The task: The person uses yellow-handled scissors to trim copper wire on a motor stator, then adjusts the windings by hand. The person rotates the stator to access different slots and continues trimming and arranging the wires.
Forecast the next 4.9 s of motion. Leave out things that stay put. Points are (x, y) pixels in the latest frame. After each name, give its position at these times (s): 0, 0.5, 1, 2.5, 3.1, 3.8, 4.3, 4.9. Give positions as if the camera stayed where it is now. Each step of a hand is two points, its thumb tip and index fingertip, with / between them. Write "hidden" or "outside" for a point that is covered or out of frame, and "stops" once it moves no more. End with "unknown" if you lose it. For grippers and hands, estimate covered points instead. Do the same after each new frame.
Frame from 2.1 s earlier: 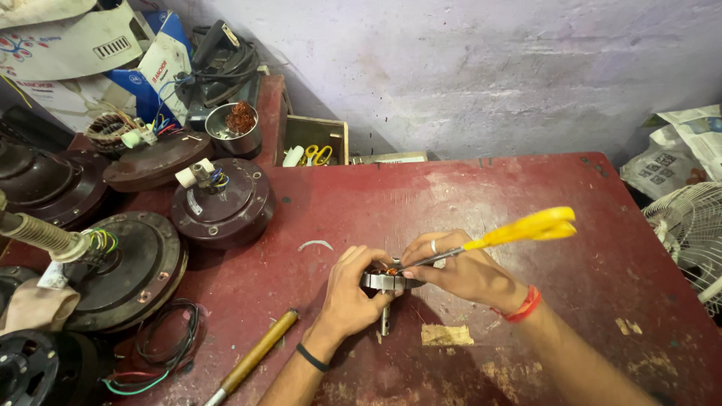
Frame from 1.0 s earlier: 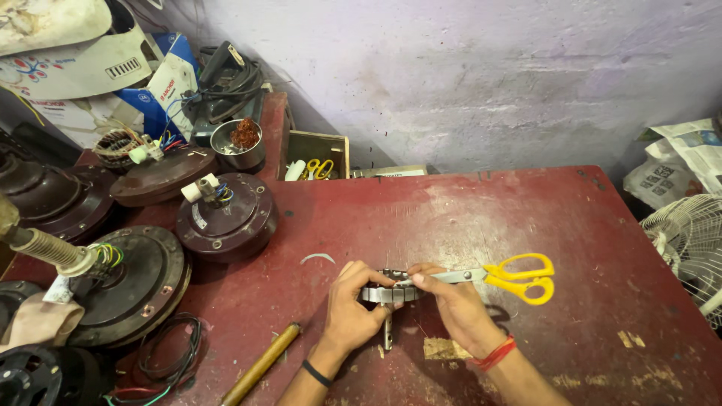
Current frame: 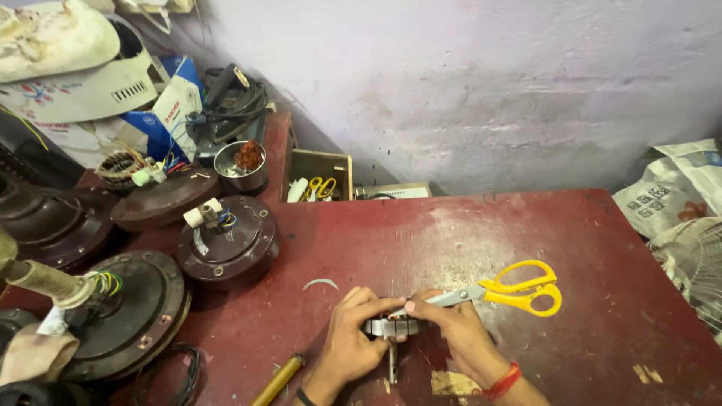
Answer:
yellow-handled scissors: (479, 292) (514, 314) (495, 260) (497, 287) (451, 230) (440, 263) (467, 348) (481, 323)
motor stator with shaft and copper windings: (391, 324) (401, 282) (403, 273) (385, 279) (391, 280) stops
left hand: (403, 335)/(399, 300) (401, 290)/(398, 273) (404, 281)/(400, 258) (388, 275)/(390, 262) (398, 278)/(394, 266) (397, 280)/(395, 267) (396, 273)/(391, 262) (395, 270)/(389, 260)
right hand: (415, 307)/(414, 305) (431, 295)/(428, 286) (426, 271)/(425, 267) (414, 279)/(411, 275) (409, 277)/(409, 272) (401, 290)/(408, 277) (408, 294)/(410, 281) (413, 285)/(411, 272)

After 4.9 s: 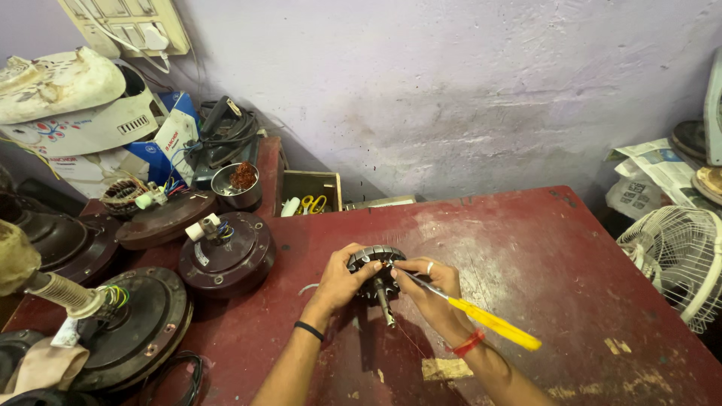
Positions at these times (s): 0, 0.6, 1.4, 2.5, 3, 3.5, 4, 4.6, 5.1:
yellow-handled scissors: (457, 303) (438, 283) (522, 305) (453, 290) (401, 225) (467, 250) (467, 271) stops
motor stator with shaft and copper windings: (378, 272) (373, 270) (378, 293) (377, 316) (382, 313) (385, 312) (383, 316) stops
left hand: (380, 265)/(375, 258) (380, 268)/(375, 259) (380, 299)/(377, 281) (389, 327)/(375, 308) (383, 326)/(371, 305) (392, 329)/(375, 306) (389, 330)/(378, 309) (375, 327)/(376, 305) (374, 326)/(375, 303)
right hand: (395, 275)/(393, 265) (388, 270)/(387, 263) (437, 295)/(436, 285) (392, 314)/(388, 306) (386, 290)/(384, 291) (436, 281)/(442, 288) (409, 311)/(415, 292) (383, 330)/(386, 305) (383, 328)/(386, 302)

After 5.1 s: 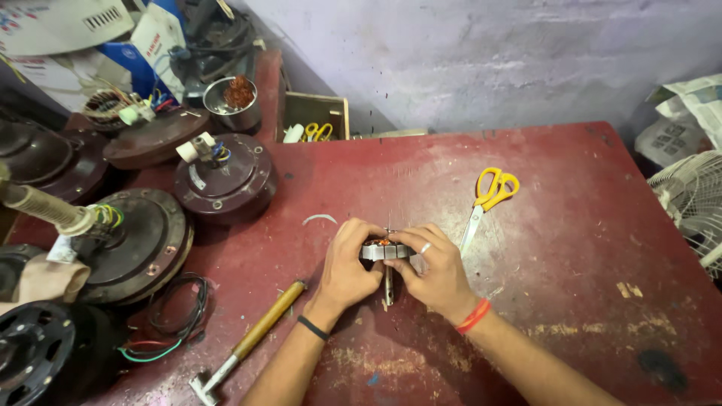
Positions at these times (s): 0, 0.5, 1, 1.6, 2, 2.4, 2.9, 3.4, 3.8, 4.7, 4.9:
motor stator with shaft and copper windings: (388, 250) (377, 229) (351, 201) (331, 204) (349, 213) (348, 220) (349, 214) (357, 213) (356, 212) (388, 231) (392, 229)
left hand: (378, 257)/(381, 234) (372, 238)/(357, 229) (337, 195)/(341, 196) (296, 187)/(315, 194) (322, 192)/(331, 201) (335, 208)/(316, 212) (346, 187)/(341, 194) (377, 257)/(360, 213) (367, 241)/(371, 211) (370, 217)/(368, 202) (380, 222)/(375, 207)
right hand: (388, 260)/(394, 234) (408, 263)/(414, 242) (409, 266)/(409, 257) (439, 262)/(436, 259) (434, 261)/(436, 245) (415, 264)/(417, 246) (440, 253)/(437, 252) (431, 257)/(427, 250) (415, 258)/(417, 253) (482, 264)/(479, 255) (476, 251)/(478, 227)

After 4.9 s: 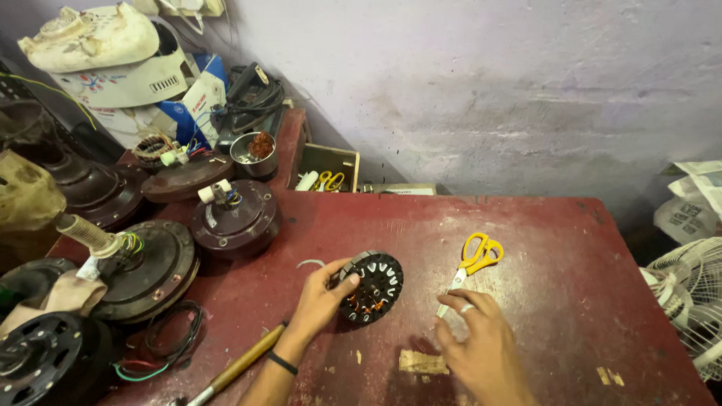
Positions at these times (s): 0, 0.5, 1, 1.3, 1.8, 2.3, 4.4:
motor stator with shaft and copper windings: (369, 288) (378, 290) (398, 293) (403, 293) (401, 300) (396, 292) (380, 286)
left hand: (358, 280)/(357, 264) (370, 284)/(371, 269) (400, 297)/(386, 275) (407, 300)/(401, 280) (403, 314)/(409, 289) (394, 295)/(401, 274) (382, 274)/(377, 268)
right hand: (437, 322)/(442, 298) (386, 302)/(390, 297) (425, 290)/(429, 288) (435, 271)/(439, 272) (420, 254)/(427, 252) (410, 288)/(411, 277) (386, 383)/(387, 384)

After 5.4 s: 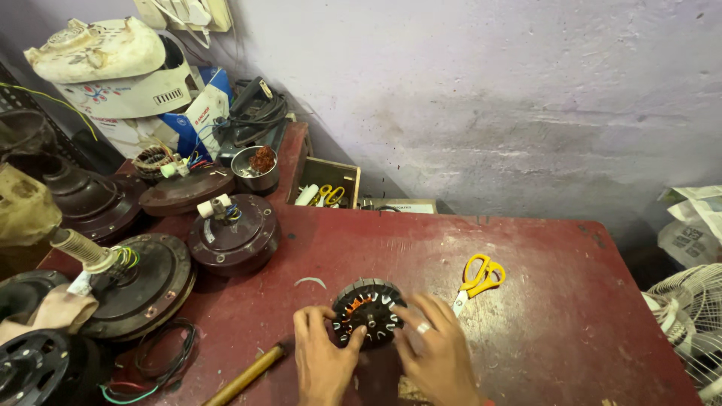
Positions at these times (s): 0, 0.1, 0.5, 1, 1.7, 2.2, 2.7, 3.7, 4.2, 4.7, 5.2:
left hand: (364, 331)/(331, 309) (367, 341)/(343, 322) (391, 372)/(386, 361) outside (370, 288)/(376, 317) (362, 284)/(370, 314) (368, 296)/(373, 328) (375, 335)/(371, 370) (391, 394)/outside outside (355, 311)/(375, 339)
right hand: (400, 336)/(397, 311) (373, 319)/(361, 288) (384, 316)/(370, 297) (374, 319)/(370, 308) (389, 299)/(392, 268) (384, 299)/(386, 271) (388, 300)/(389, 276) (394, 271)/(387, 290) (389, 301)/(391, 279) (383, 318)/(384, 294) (382, 315)/(379, 303)

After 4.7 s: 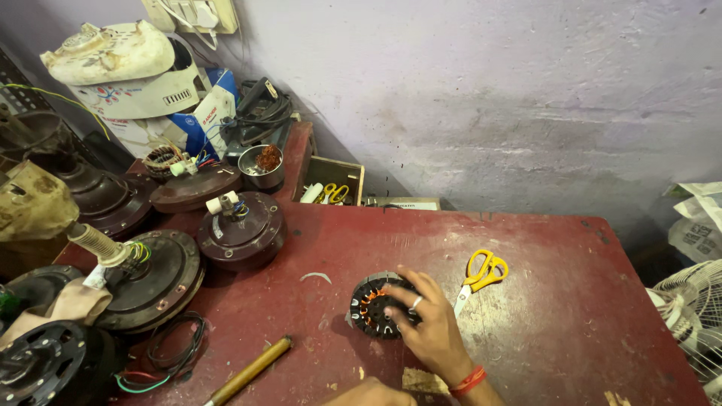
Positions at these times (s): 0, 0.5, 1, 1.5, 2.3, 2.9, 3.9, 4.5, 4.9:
left hand: outside (360, 303)/(380, 330) (374, 278)/(389, 303) (373, 281)/(386, 310) (382, 308)/(377, 344) (403, 367)/(383, 388) (373, 322)/(373, 361) (391, 349)/(392, 367) (356, 272)/(353, 249)
right hand: (387, 311)/(389, 287) (387, 309)/(384, 297) (400, 285)/(416, 274) (391, 293)/(395, 269) (401, 267)/(392, 284) (401, 271)/(394, 278) (409, 298)/(412, 291) stops

